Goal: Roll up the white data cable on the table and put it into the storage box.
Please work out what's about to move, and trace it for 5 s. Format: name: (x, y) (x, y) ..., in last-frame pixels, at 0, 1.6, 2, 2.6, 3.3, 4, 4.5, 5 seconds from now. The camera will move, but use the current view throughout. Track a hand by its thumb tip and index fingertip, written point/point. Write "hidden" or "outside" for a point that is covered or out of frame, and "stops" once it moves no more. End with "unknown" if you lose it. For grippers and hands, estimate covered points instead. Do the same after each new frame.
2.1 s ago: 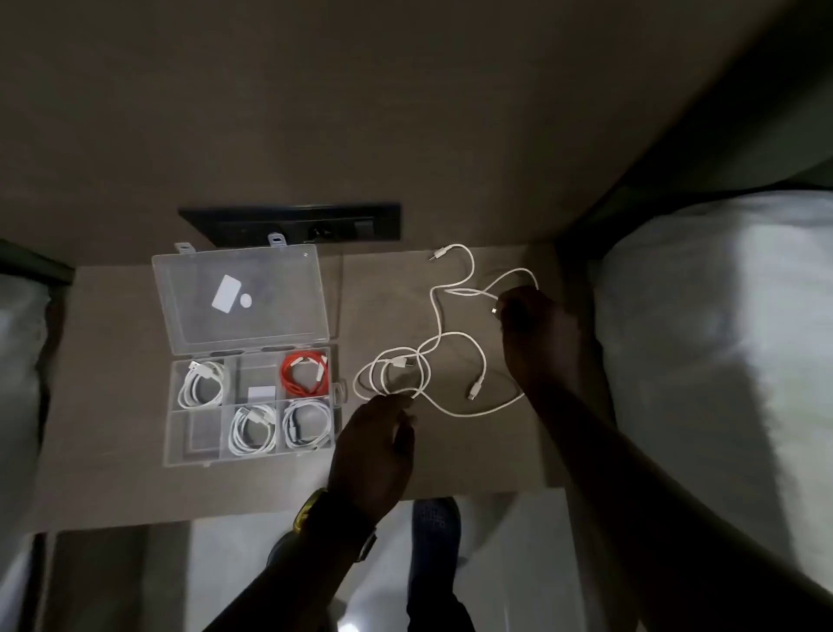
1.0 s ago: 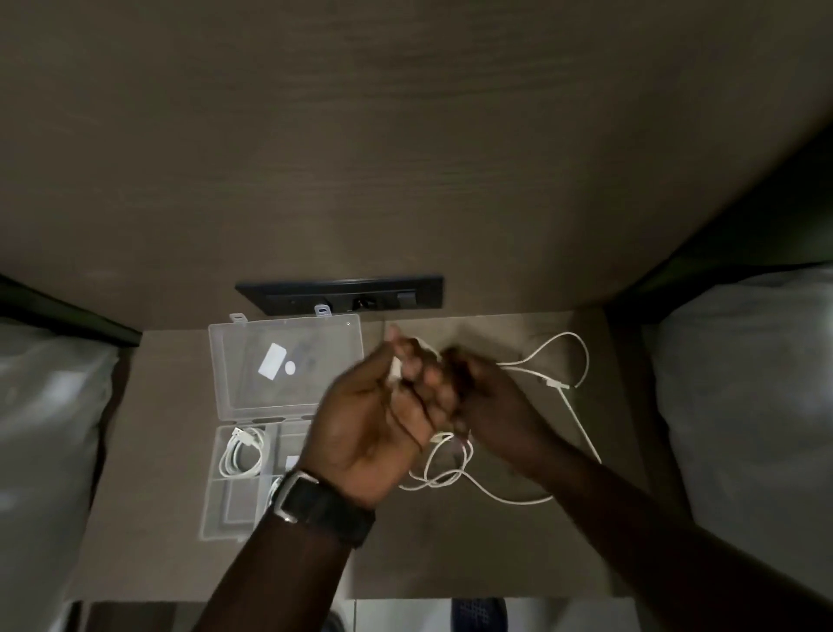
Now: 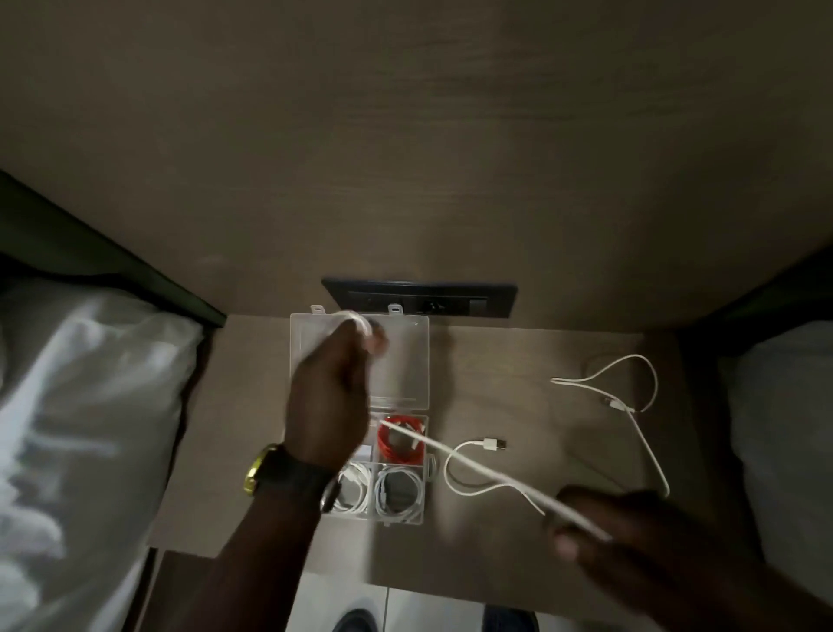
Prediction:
white data cable: hidden hidden hidden hidden (322, 455) (349, 436) stops

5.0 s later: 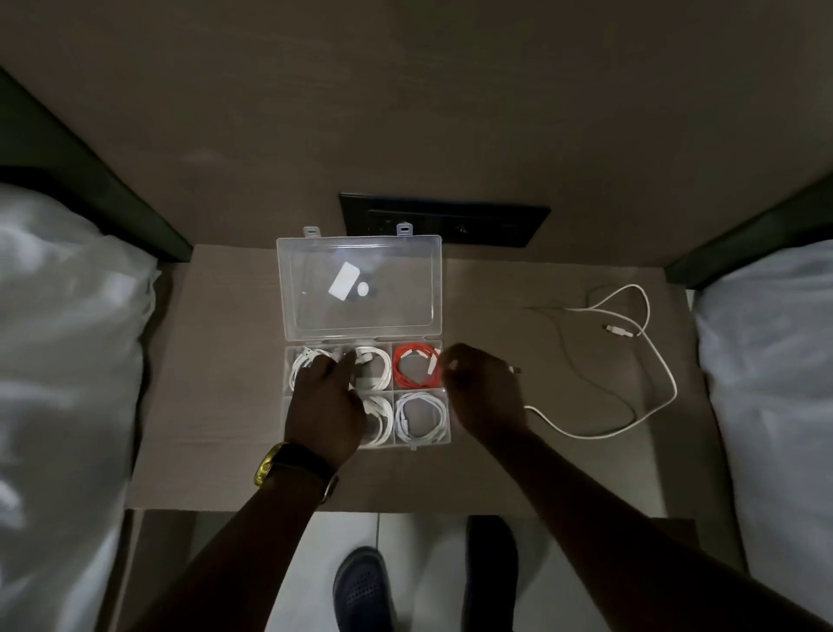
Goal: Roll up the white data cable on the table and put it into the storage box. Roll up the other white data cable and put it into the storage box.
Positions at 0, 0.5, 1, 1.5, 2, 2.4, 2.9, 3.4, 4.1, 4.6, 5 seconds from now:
white data cable: (672, 391) (630, 350) outside (790, 393) (728, 262) (808, 314) outside (759, 284) (590, 375) (461, 436) (382, 476)
left hand: (343, 401)/(351, 357) (557, 406)/(562, 438) (663, 377)/(676, 405) (635, 303)/(640, 333) (580, 283)/(595, 290) (637, 272)/(688, 275) (696, 305)/(747, 354) (633, 289)/(641, 278) (504, 344)/(520, 323) (425, 415)/(452, 404) unknown
right hand: (446, 373)/(438, 370) (611, 359)/(600, 340) (759, 350)/(715, 349) (693, 436)/(668, 403) (693, 442)/(675, 403) (658, 359)/(643, 377) (716, 300)/(727, 306) (616, 388)/(618, 345) (524, 425)/(530, 396) (434, 458)/(440, 440) (385, 500)/(373, 459)

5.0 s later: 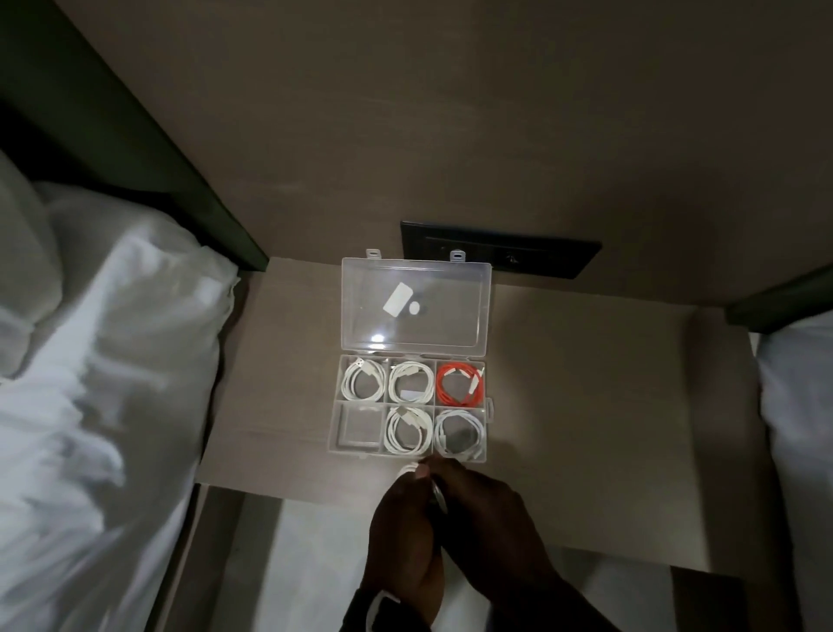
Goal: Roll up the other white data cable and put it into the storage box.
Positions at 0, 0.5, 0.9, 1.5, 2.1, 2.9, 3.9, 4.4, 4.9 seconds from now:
white data cable: (424, 481) (378, 499) (356, 438) (350, 454) (354, 447) (348, 425) stops
right hand: (422, 506)/(414, 467) (386, 501)/(380, 482) (386, 466)/(361, 429) (395, 448)/(379, 434) (401, 438)/(389, 417) (362, 412)/(364, 406) (379, 431)/(369, 423) (394, 463)/(377, 433) (384, 492)/(387, 468)

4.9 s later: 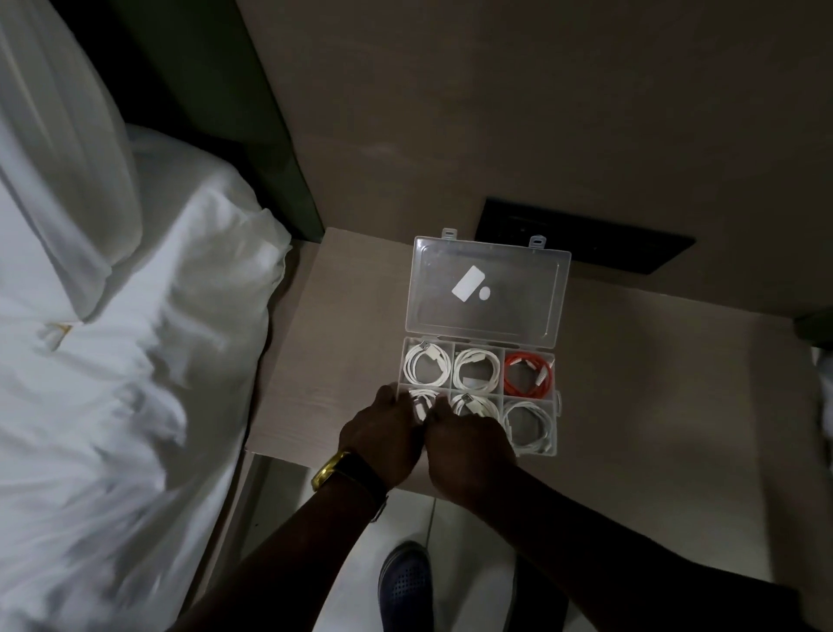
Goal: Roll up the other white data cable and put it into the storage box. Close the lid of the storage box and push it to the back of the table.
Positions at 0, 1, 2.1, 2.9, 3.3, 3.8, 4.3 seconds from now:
white data cable: (423, 407) (426, 413) (458, 403) stops
clear plastic storage box with hinged lid: (478, 375) (478, 375) (487, 388) (495, 375) (529, 328) (541, 303) (608, 281)
left hand: (426, 419)/(417, 394) (415, 408)/(414, 399) (454, 463)/(442, 392) (443, 389)/(411, 350) (455, 352)/(460, 332) (476, 325)/(465, 306) (545, 150)/(539, 108)
right hand: (449, 475)/(450, 451) (439, 403)/(442, 395) (552, 451)/(563, 414) (550, 419)/(577, 391) (593, 374)/(596, 365) (602, 343)/(605, 336) outside

